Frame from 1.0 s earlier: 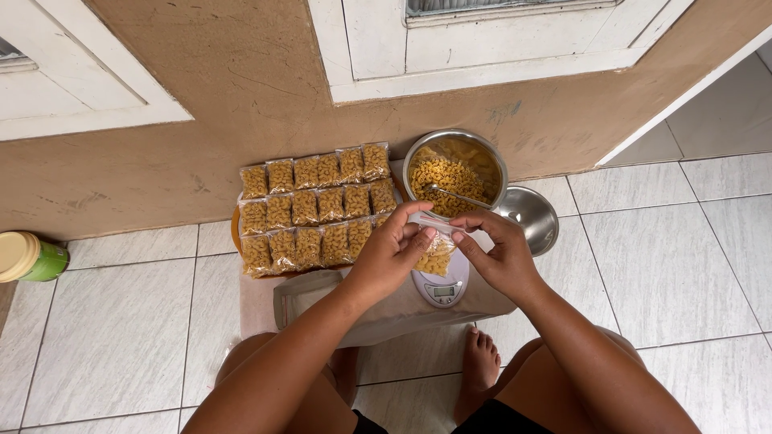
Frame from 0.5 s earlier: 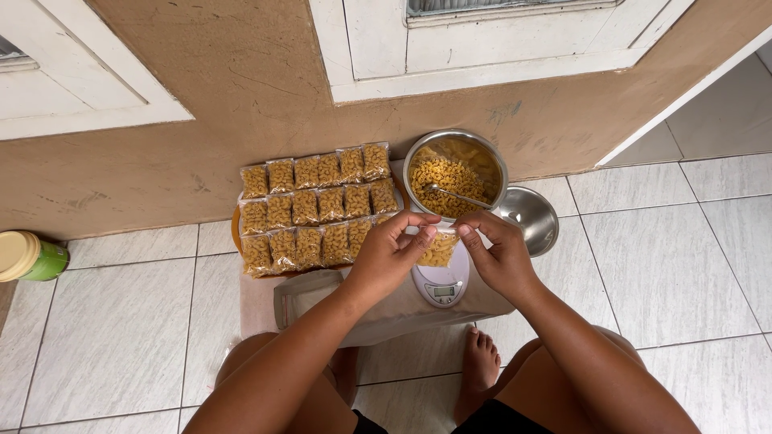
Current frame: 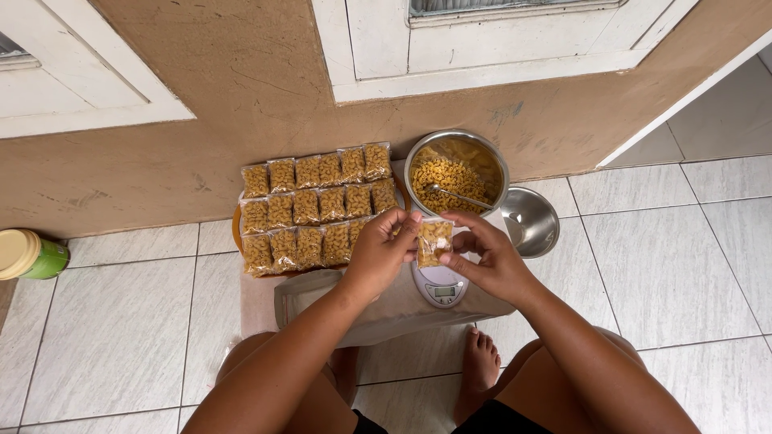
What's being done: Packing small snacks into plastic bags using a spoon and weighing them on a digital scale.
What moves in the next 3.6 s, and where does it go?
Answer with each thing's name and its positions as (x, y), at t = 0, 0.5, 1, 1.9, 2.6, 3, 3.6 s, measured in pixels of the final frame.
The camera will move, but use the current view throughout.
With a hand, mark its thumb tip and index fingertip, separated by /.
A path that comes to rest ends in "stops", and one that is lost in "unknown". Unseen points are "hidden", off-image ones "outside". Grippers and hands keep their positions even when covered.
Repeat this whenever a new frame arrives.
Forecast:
small clear bag of yellow snacks: (434, 242) (434, 235) (436, 237) (439, 201) (403, 175) (356, 159) (353, 160)
left hand: (416, 214)/(422, 231) (436, 244)/(423, 221) (432, 234)/(426, 223) (288, 198)/(290, 185) (233, 225)/(237, 198) (242, 224)/(245, 192) (250, 218)/(250, 184)
right hand: (440, 259)/(442, 213) (442, 247)/(439, 213) (451, 241)/(447, 213) (452, 209)/(454, 184) (409, 175)/(414, 156) (358, 155)/(359, 140) (360, 152)/(355, 139)

